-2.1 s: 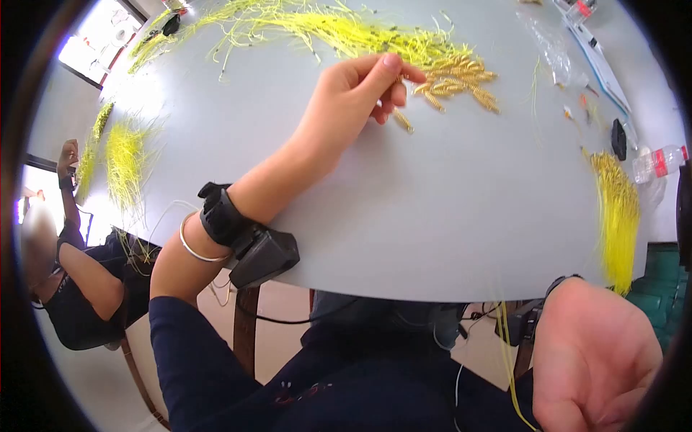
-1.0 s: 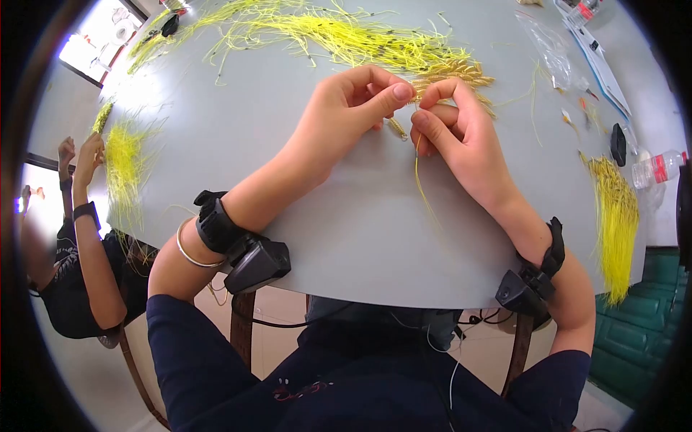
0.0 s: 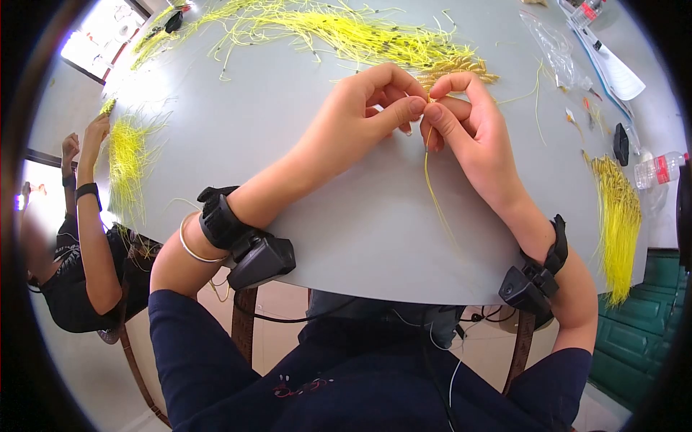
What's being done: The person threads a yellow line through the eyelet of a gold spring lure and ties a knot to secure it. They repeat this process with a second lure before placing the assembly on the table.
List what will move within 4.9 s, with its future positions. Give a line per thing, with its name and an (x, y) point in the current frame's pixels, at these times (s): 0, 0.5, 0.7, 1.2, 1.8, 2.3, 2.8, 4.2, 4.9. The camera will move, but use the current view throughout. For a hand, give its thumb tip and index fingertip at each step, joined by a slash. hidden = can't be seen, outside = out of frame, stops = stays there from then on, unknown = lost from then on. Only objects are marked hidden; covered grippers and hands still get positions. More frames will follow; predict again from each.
yellow line: (428, 181) (426, 183) (431, 184) (488, 215) (488, 221) (484, 211) (484, 217) (449, 98) (437, 104)
gold spring lure: (428, 100) (429, 102) (429, 102) (429, 103) (423, 125) (428, 123) (425, 133) (435, 102) (421, 147)
right hand: (429, 106)/(435, 100) (426, 109)/(431, 102) (431, 106)/(435, 97) (438, 103)/(436, 91) (425, 112)/(429, 120) (433, 106)/(430, 115) (428, 116)/(428, 125) (456, 107)/(458, 87) (461, 103)/(463, 96)

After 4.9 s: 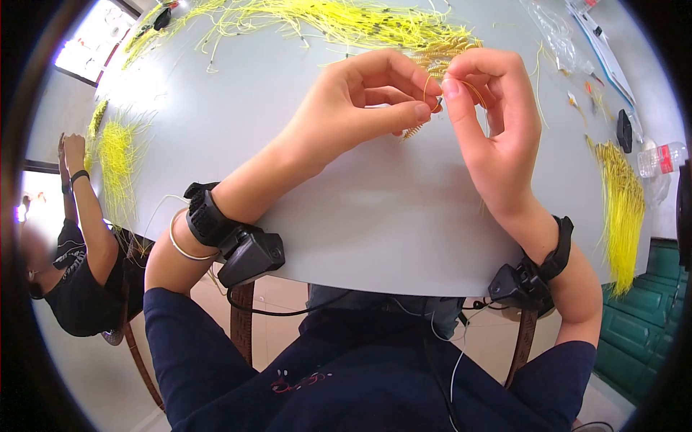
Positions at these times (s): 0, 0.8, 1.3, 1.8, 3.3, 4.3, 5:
yellow line: (430, 82) (436, 99) (427, 163) (425, 71) (378, 146) (461, 116) (446, 90)
gold spring lure: (414, 130) (400, 142) (393, 137) (390, 116) (402, 141) hidden hidden
left hand: (429, 110)/(427, 93) (420, 116)/(428, 100) (405, 109)/(398, 99) (414, 85)/(427, 67) (410, 116)/(393, 118) (422, 128)/(421, 98) (452, 148)/(409, 182)
right hand: (457, 81)/(459, 73) (456, 84)/(464, 74) (433, 86)/(409, 96) (455, 76)/(437, 81) (423, 101)/(413, 105) (502, 62)/(498, 68) (490, 71)/(462, 77)

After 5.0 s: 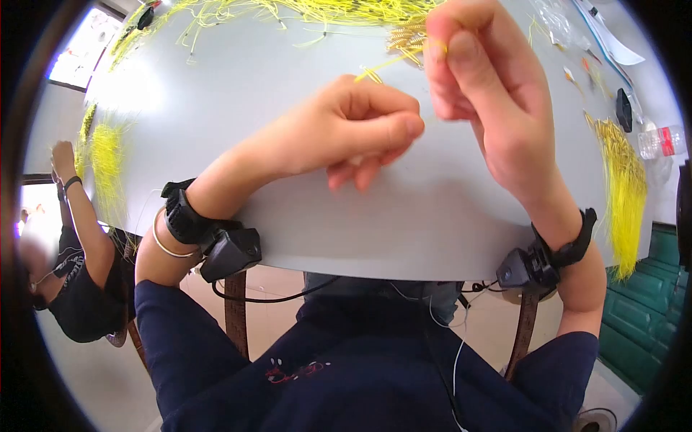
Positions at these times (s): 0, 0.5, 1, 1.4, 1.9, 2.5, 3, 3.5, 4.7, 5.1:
yellow line: (416, 52) (443, 81) (416, 72) (445, 115) (499, 85) (334, 91) (337, 95) (385, 133) (359, 152) (359, 153)
gold spring lure: hidden (406, 90) (391, 73) (406, 87) (371, 30) (314, 37) (292, 41) (355, 70) (376, 51) (377, 55)
left hand: (431, 117)/(386, 158) (407, 90)/(405, 116) (390, 62)/(388, 67) (402, 96)/(384, 85) (373, 58)/(374, 40) outside/(276, 1) (302, 45)/(283, 43) (374, 94)/(356, 78) (378, 66)/(369, 50) (379, 67)/(373, 53)
right hand: (462, 24)/(433, 35) (465, 21)/(453, 25) (419, 77)/(419, 67) (422, 72)/(426, 66) (407, 94)/(406, 80) (385, 131)/(384, 126) (385, 134)/(386, 129) (410, 67)/(402, 39) (407, 99)/(420, 105) (408, 97)/(418, 107)

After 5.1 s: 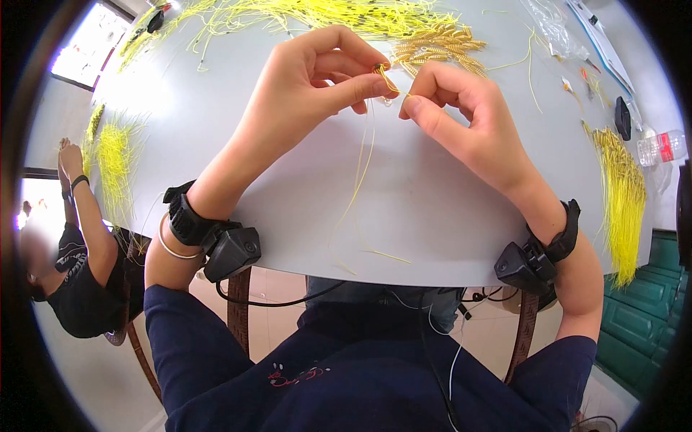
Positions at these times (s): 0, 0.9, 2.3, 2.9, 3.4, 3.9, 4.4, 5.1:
yellow line: (363, 162) (363, 163) (421, 181) (428, 180) (440, 178) (449, 183) (359, 169) (346, 154)
gold spring lure: (382, 70) (379, 66) (394, 107) (395, 113) (413, 97) (401, 81) (405, 97) (355, 119)
left hand: (384, 82)/(378, 68) (381, 81)/(373, 66) (387, 76)/(373, 72) (401, 80)/(385, 77) (393, 85)/(382, 84) (387, 70)/(394, 30) (403, 101)/(415, 86) (385, 88)/(385, 81)
right hand: (410, 110)/(419, 119) (412, 113)/(423, 118) (404, 93)/(406, 96) (397, 96)/(403, 99) (417, 82)/(423, 88) (413, 86)/(415, 83) (431, 65)/(432, 67) (416, 87)/(403, 88)

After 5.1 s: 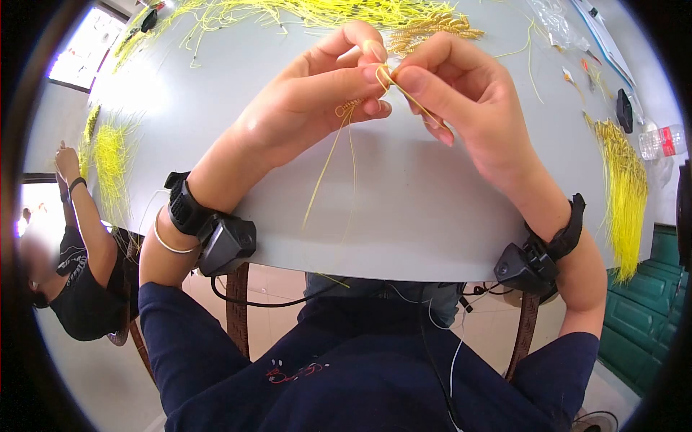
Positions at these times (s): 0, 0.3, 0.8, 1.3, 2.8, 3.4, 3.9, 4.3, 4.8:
yellow line: (337, 146) (341, 154) (354, 158) (357, 160) (352, 147) (360, 154) (418, 142) (327, 197) (343, 170)
gold spring lure: (346, 110) (357, 125) (364, 127) (369, 129) (369, 108) (374, 106) (388, 171) (385, 128) (381, 76)
left hand: (378, 77)/(377, 70) (389, 94)/(406, 76) (405, 110)/(410, 89) (401, 109)/(405, 91) (388, 73)/(365, 71) (392, 100)/(372, 93) (397, 174)/(427, 109) (420, 119)/(382, 168) (390, 90)/(396, 98)
right hand: (409, 74)/(396, 76) (484, 61)/(466, 88) (519, 12)/(499, 12) (514, 15)/(499, 17) (440, 43)/(425, 51) (406, 72)/(397, 73) (503, 13)/(487, 20) (494, 20)/(462, 19) outside/(494, 6)

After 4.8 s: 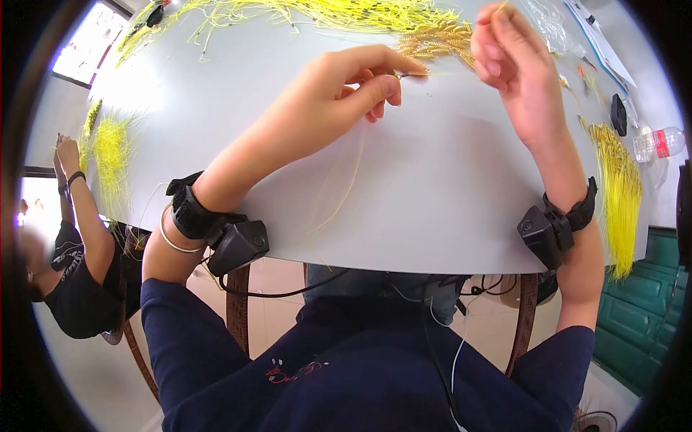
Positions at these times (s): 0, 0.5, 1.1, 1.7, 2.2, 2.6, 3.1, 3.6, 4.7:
yellow line: (357, 162) (361, 135) (443, 162) (405, 83) (534, 151) (589, 175) hidden hidden hidden
gold spring lure: (396, 76) (402, 82) (387, 49) (462, 68) (507, 85) (573, 120) hidden hidden hidden
left hand: (404, 88)/(408, 97) (401, 84)/(394, 77) (400, 66)/(403, 50) (369, 37)/(367, 32) (505, 74)/(493, 66) (568, 123)/(559, 110) (595, 112)/(593, 93) (403, 25)/(387, 24) (369, 57)/(357, 59)
right hand: (512, 8)/(500, 15) (423, 83)/(425, 73) (419, 69)/(409, 58) (395, 113)/(370, 93) (555, 221)/(553, 225) (599, 230)/(595, 243) (634, 232)/(635, 229) (550, 76)/(547, 83) (375, 61)/(366, 59)

